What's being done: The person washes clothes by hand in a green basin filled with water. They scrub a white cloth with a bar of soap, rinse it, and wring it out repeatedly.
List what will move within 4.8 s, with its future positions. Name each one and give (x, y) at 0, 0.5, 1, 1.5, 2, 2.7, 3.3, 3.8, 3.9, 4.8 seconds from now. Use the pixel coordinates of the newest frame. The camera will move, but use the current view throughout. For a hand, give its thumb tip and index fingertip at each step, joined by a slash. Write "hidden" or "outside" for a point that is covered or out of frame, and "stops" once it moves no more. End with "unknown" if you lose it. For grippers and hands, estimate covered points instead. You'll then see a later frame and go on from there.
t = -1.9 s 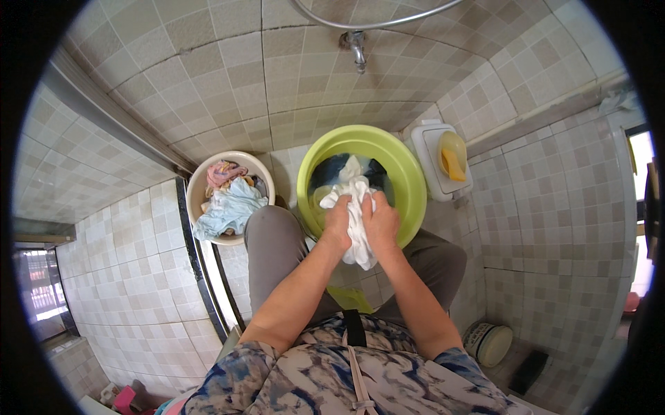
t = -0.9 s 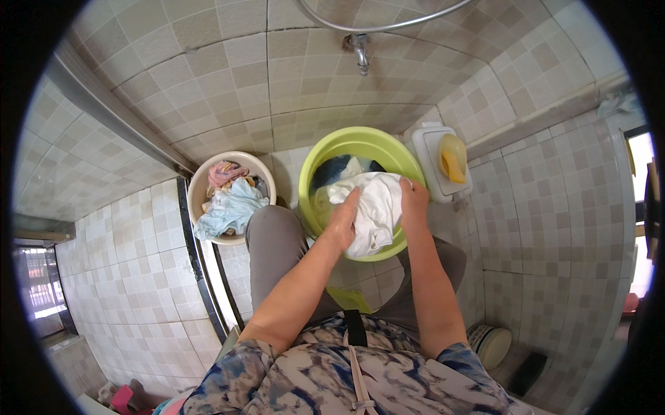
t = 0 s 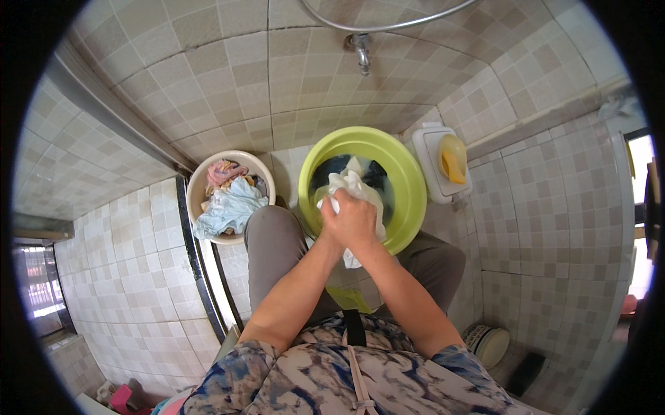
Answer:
large white garment: (353, 197) (356, 216) (355, 217) (356, 218) (363, 215) (364, 203) (358, 199) (349, 205) (344, 206) (355, 211)
left hand: (336, 195)/(352, 192) (352, 198)/(363, 198) (349, 196)/(361, 194) (353, 198)/(364, 201) (354, 190)/(358, 198) (328, 182)/(342, 185) (351, 190)/(363, 183) (348, 196)/(360, 190) (351, 197)/(361, 195) (353, 195)/(364, 196)
right hand: (328, 200)/(338, 203) (365, 177)/(373, 185) (362, 198)/(370, 206) (359, 176)/(368, 186) (378, 178)/(374, 174) (411, 203)/(403, 195) (346, 203)/(350, 202) (323, 221)/(336, 203) (344, 191)/(355, 186) (355, 179)/(365, 179)

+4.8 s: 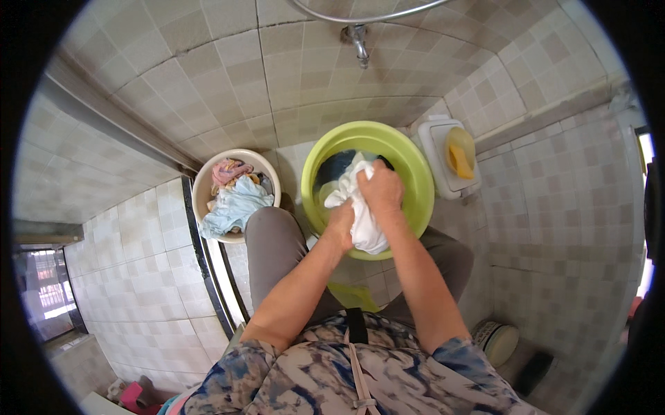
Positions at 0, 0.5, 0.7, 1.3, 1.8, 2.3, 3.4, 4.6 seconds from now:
large white garment: (359, 209) (360, 210) (349, 197) (344, 201) (374, 197) (367, 200) (377, 211) (366, 199)
left hand: (356, 192)/(368, 193) (356, 190)/(369, 191) (350, 187)/(363, 183) (346, 190)/(358, 187) (373, 199)/(371, 202) (379, 238)/(377, 223) (356, 199)/(363, 201) (373, 198)/(359, 183)
right hand: (358, 176)/(369, 176) (358, 175)/(370, 176) (346, 204)/(358, 201) (337, 220)/(347, 213) (412, 194)/(405, 189) (381, 213)/(385, 201) (401, 210)/(390, 203) (396, 189)/(406, 184)

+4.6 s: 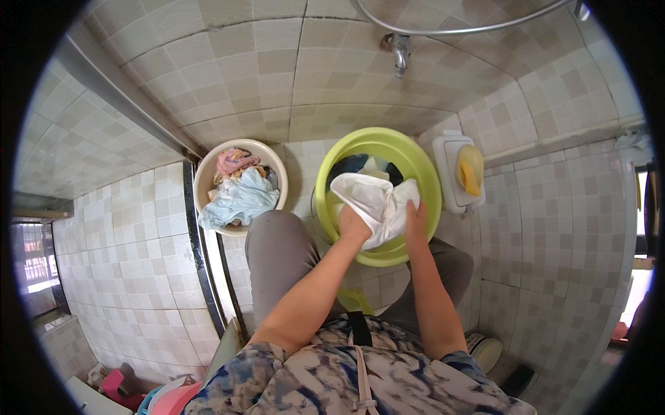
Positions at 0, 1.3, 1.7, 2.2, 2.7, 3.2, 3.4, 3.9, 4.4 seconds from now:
large white garment: (377, 205) (386, 204) (377, 200) (374, 213) (386, 208) (358, 210) (382, 212) (381, 206) (359, 200)
left hand: (386, 206)/(373, 188) (375, 205)/(375, 202) (366, 198)/(371, 194) (392, 205)/(394, 193) (370, 182)/(370, 168) (362, 191)/(382, 189) (378, 199)/(383, 203) (370, 221)/(365, 202) (354, 232)/(357, 192)
right hand: (408, 199)/(416, 194) (408, 183)/(407, 184) (397, 195)/(398, 194) (388, 238)/(400, 213) (419, 201)/(414, 193) (370, 220)/(367, 215) (405, 196)/(399, 202) (412, 192)/(415, 188) (359, 223)/(376, 198)

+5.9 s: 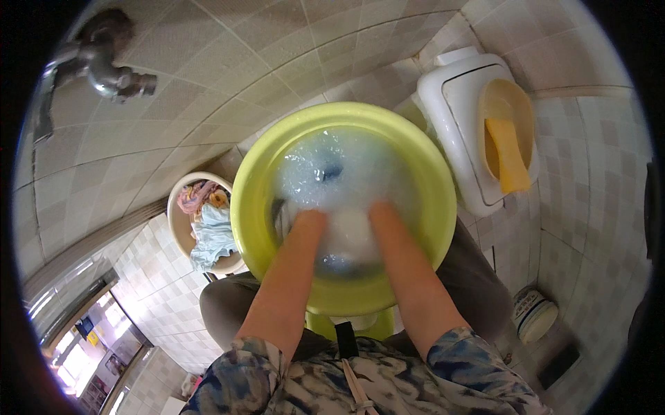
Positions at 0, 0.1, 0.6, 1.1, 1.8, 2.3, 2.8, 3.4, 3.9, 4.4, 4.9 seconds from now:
large white garment: (348, 230) (350, 228) (357, 213) (329, 242) (350, 205) (348, 183) (343, 177) (352, 195) (381, 259) (331, 231) (334, 226)
left hand: (329, 216)/(328, 209) (328, 213)/(328, 207) (332, 207)/(321, 197) (305, 190)/(350, 184) (353, 242)/(350, 230) (338, 230)/(328, 188) (360, 234)/(350, 202) (353, 248)/(343, 197) (366, 240)/(321, 191) (311, 233)/(296, 217) (361, 276)/(341, 240)
right hand: (356, 195)/(361, 190) (359, 195)/(365, 190) (396, 179)/(403, 170) (332, 284)/(330, 262) (385, 200)/(394, 182) (349, 235)/(344, 204) (365, 203)/(366, 189) (382, 203)/(392, 187) (413, 361)/(439, 293) (415, 221)/(439, 189) (355, 243)/(364, 207)

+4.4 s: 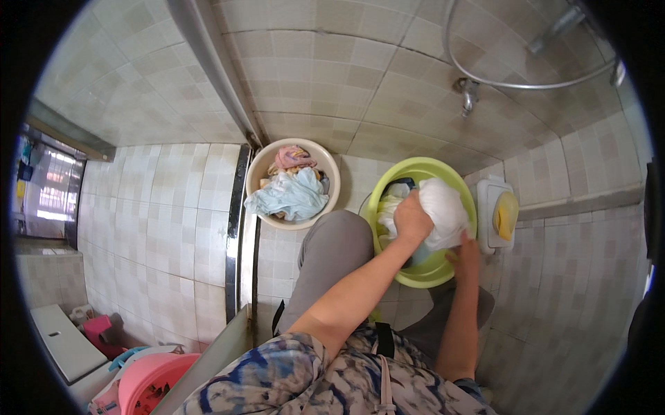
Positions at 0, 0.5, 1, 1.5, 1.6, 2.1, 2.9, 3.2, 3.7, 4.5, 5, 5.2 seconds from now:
large white garment: (433, 213) (429, 215) (447, 223) (440, 223) (440, 221) (450, 223) (446, 227) (441, 234) (419, 163) (298, 173) stops
left hand: (421, 210)/(416, 199) (448, 233)/(448, 211) (436, 209)/(405, 207) (430, 203)/(428, 207) (430, 206)/(432, 211) (438, 206)/(443, 213) (435, 231)/(434, 232) (428, 240)/(422, 242) (391, 154)/(397, 158) (269, 202)/(262, 202) (307, 157)/(307, 157) (379, 151)/(377, 150)
right hand: (458, 236)/(466, 232) (422, 237)/(435, 220) (473, 227)/(466, 216) (464, 229)/(450, 217) (463, 226)/(450, 216) (466, 232)/(452, 227) (471, 225)/(457, 216) (464, 227)/(451, 219) (453, 161)/(440, 154) (429, 220)/(424, 221) (430, 235)/(425, 235) (427, 237)/(422, 238)

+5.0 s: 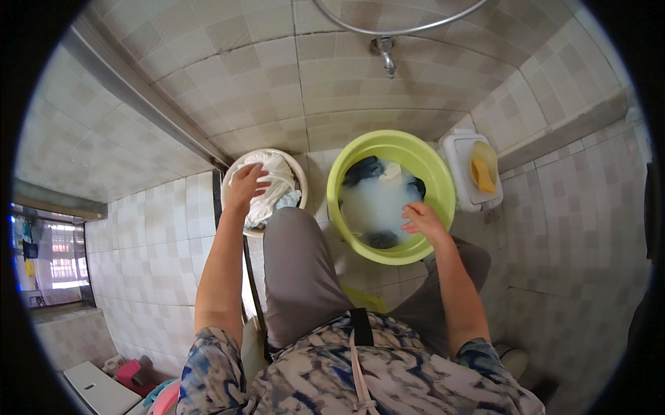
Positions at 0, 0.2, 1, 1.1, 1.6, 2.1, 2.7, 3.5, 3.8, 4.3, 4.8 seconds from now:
small cream-white cloth: (392, 172) (392, 172) (392, 172) (392, 172) (392, 172) (392, 172) (392, 174) (388, 201) (387, 206) (394, 216) (396, 193)
grey garment: (379, 239) (379, 239) (379, 239) (379, 239) (372, 235) (387, 213) (382, 233) stops
left hand: (261, 164)/(264, 165) (316, 139)/(318, 138) (390, 160)/(389, 162) (390, 157)/(390, 159) (391, 155)/(390, 155) (381, 159)/(380, 159) (385, 160)/(380, 156) (381, 159)/(376, 154) (376, 173)/(369, 168) (385, 240)/(386, 223) (391, 186)/(394, 179)
right hand: (407, 208)/(404, 209) (405, 210)/(402, 213) (360, 225)/(361, 218) (352, 230)/(352, 223) (364, 220)/(364, 226) (401, 202)/(398, 206) (395, 188)/(397, 179) (379, 226)/(384, 221) (384, 227)/(388, 228) (392, 224)/(390, 228) (412, 205)/(411, 196)

